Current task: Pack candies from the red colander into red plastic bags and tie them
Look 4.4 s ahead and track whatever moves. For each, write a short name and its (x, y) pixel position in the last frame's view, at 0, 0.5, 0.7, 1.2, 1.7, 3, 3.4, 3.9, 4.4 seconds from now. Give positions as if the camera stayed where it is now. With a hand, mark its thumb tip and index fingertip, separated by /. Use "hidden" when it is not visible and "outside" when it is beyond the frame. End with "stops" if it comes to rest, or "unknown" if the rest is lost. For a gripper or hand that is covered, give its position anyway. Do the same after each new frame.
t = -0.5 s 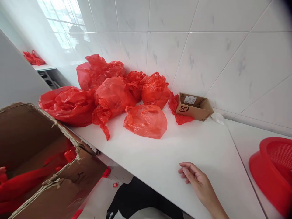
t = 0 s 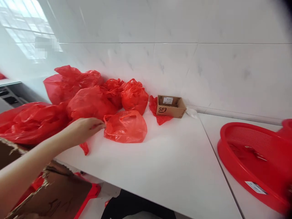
translucent red plastic bag: (126, 127) (155, 136) (174, 144) (179, 156) (179, 156) (179, 156) (174, 151) (183, 158) (183, 158)
large red snack packet with yellow lettering: (238, 149) (238, 149) (238, 149) (238, 149) (250, 146) (176, 130) (163, 125) (172, 136) (179, 133)
left hand: (105, 126)/(103, 127) (162, 150)/(158, 156) (173, 154)/(170, 162) (153, 147)/(152, 142) unknown

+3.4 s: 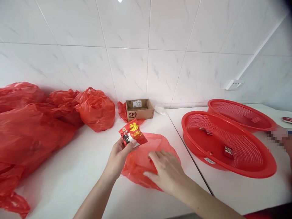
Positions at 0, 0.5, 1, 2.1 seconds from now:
translucent red plastic bag: (147, 159) (153, 167) stops
large red snack packet with yellow lettering: (133, 134) (143, 143) (149, 138) (153, 145)
left hand: (136, 139)/(137, 136) (148, 149)/(150, 144) (139, 146)/(135, 134) (137, 147)/(136, 137)
right hand: (147, 169)/(150, 161) (153, 150)/(150, 148) (158, 145)/(158, 148) (158, 138)/(158, 143)

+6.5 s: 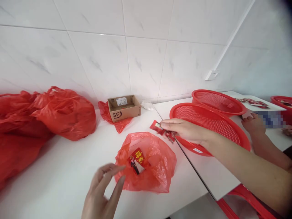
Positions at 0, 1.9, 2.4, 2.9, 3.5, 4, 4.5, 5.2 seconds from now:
red plastic colander: (210, 128) (210, 128) (210, 128) (210, 128) (210, 128) (210, 128) (210, 128) (207, 133)
pair of small red wrapped candies: (163, 131) (153, 152) stops
small red wrapped candy: hidden (179, 121) (151, 159) stops
red candy packet with white lettering: hidden (212, 137) hidden hidden hidden (203, 136) (171, 136) (151, 166)
right hand: (157, 125)/(157, 135) (180, 119)/(178, 122) (171, 124)/(167, 118) (187, 135)/(188, 136) (170, 127)/(166, 124) (203, 140)/(203, 138) (173, 131)/(163, 126) (192, 159)/(185, 144)

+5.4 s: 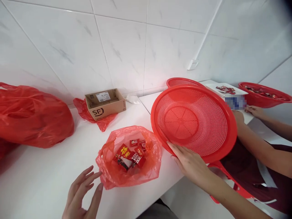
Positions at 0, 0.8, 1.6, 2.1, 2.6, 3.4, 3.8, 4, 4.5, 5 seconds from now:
translucent red plastic bag: (130, 156) (126, 166) (69, 189) (87, 174) (87, 178) (102, 172) (108, 164) (108, 163) (110, 164) (112, 164)
red plastic colander: (193, 123) (210, 112) stops
left hand: (100, 186)/(100, 174) (92, 176)/(93, 182) outside (78, 143)/(87, 108) (88, 118)/(94, 135) (87, 143)/(103, 132) (67, 183)/(70, 194) (82, 167)/(87, 174) (92, 159)/(94, 166) (95, 152)/(103, 154)
right hand: (175, 155)/(166, 142) (157, 161)/(155, 151) (138, 101)/(141, 95) (66, 98)/(72, 95) (93, 132)/(94, 122) (97, 135)/(101, 141) (130, 127)/(135, 131) (127, 128)/(128, 133) (125, 135)/(125, 139) (117, 135)/(118, 136)

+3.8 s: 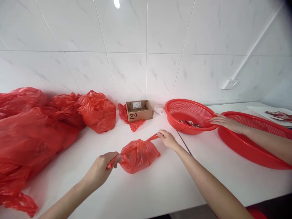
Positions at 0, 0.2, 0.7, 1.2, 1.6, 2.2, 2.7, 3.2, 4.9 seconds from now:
translucent red plastic bag: (138, 156) (138, 155) (138, 158) (139, 158) (141, 159) (144, 161) (141, 157) (140, 160) hidden
left hand: (115, 157)/(116, 165) (124, 149)/(125, 156) (128, 147)/(127, 154) (131, 143)/(135, 147) (130, 146)/(132, 152) (140, 149)/(139, 150) (127, 148)/(126, 157) (114, 165)/(111, 179) unknown
right hand: (158, 132)/(161, 137) (155, 132)/(155, 137) (152, 138)/(151, 141) (146, 136)/(146, 137) (151, 135)/(150, 138) (148, 142)/(147, 145) (156, 133)/(157, 141) (160, 131)/(163, 138) (154, 141)/(156, 139)

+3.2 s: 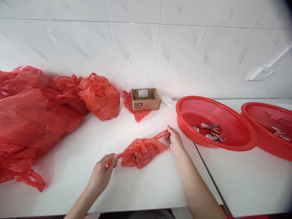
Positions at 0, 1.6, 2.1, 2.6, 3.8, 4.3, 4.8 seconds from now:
right hand: (167, 125)/(169, 132) (159, 133)/(161, 132) (158, 133)/(158, 131) (158, 133)/(157, 132) stops

